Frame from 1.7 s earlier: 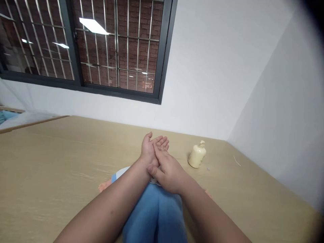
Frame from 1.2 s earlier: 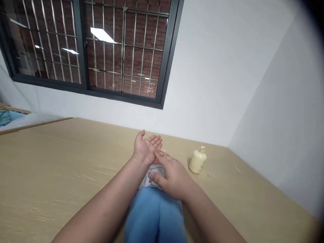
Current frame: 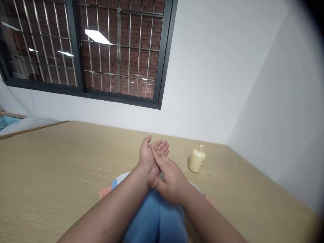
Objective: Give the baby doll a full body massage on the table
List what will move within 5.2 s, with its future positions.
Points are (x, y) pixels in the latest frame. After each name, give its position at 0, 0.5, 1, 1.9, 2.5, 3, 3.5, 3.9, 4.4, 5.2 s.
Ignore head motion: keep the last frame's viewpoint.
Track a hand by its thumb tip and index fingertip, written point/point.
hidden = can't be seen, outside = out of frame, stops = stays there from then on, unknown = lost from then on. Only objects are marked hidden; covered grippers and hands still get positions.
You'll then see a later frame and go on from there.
baby doll in blue and white outfit: (157, 204) (157, 204) (157, 204) (157, 204) (157, 204) (157, 204) (158, 200) (156, 201) (162, 199) (158, 194)
left hand: (151, 136)/(162, 137) (142, 132)/(154, 134) (151, 136)/(163, 138) (152, 136)/(163, 138) (145, 133)/(157, 134) (152, 135)/(161, 136) (152, 159)/(153, 160) (152, 169)/(153, 168) (154, 174)/(157, 170) (157, 167)/(158, 165)
right hand: (145, 180)/(152, 148) (147, 174)/(152, 150) (145, 181)/(153, 148) (145, 182)/(152, 147) (143, 184)/(148, 153) (146, 173)/(154, 157) unknown

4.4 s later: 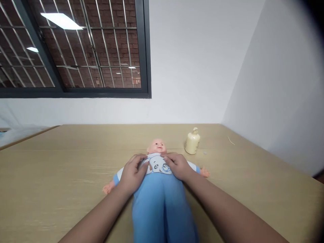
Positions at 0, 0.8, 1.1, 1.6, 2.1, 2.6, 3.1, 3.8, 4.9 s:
baby doll in blue and white outfit: (160, 185) (157, 180) (155, 181) (157, 181) (162, 185) (158, 184) (154, 186) (159, 182) (157, 182)
left hand: (148, 165)/(151, 160) (152, 157)/(154, 155) (150, 158)/(152, 155) (149, 159)/(152, 155) (162, 188)/(169, 174) (149, 160)/(150, 154) (148, 160)/(152, 155) (164, 193)/(174, 179) (147, 160)/(149, 158)
right hand: (164, 159)/(160, 159) (168, 156)/(165, 159) (162, 170)/(154, 162) (158, 169)/(152, 162) (167, 155)/(167, 160) (167, 158)/(164, 157) (153, 189)/(145, 180) (167, 155)/(168, 161) (156, 184)/(151, 163)

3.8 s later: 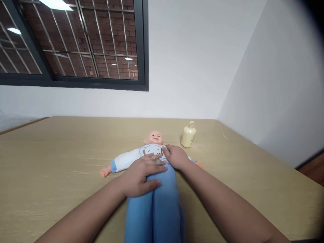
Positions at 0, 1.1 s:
left hand: (160, 182)/(170, 169) (143, 152)/(145, 150)
right hand: (163, 147)/(164, 154) (152, 174)/(147, 154)

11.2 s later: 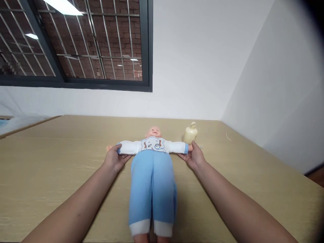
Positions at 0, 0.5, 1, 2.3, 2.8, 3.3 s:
left hand: (124, 146)/(122, 144) (148, 161)/(145, 141) unknown
right hand: (191, 140)/(185, 142) (164, 168)/(165, 145) (192, 139)/(179, 136) (175, 147)/(170, 143) (188, 142)/(184, 139) (164, 153)/(161, 158)

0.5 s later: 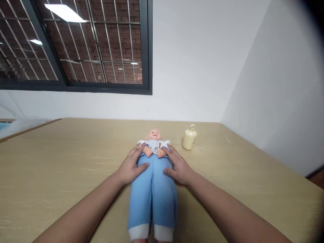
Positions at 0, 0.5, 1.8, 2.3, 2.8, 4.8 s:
right hand: (164, 171)/(165, 148) (192, 141)/(179, 139) (174, 150)/(169, 145) (188, 144)/(184, 142) (164, 155)/(161, 160) (174, 147)/(174, 142)

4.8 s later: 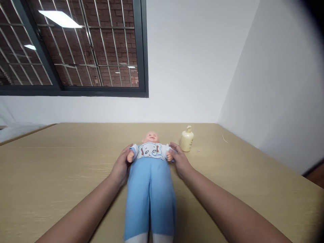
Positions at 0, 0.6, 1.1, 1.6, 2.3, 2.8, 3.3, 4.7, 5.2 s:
baby doll in blue and white outfit: (150, 175) (150, 175) (151, 176) (150, 176) (150, 175) (150, 177) (150, 176) (157, 167) (156, 169)
left hand: (127, 148)/(132, 147) (123, 150)/(128, 147) (143, 156)/(142, 148) unknown
right hand: (171, 149)/(170, 144) (186, 144)/(179, 145) (158, 160)/(155, 155) (183, 143)/(175, 142) (177, 145)/(169, 145) (158, 166)/(161, 149) (174, 150)/(175, 145) (172, 151)/(176, 142) (168, 155)/(172, 142)

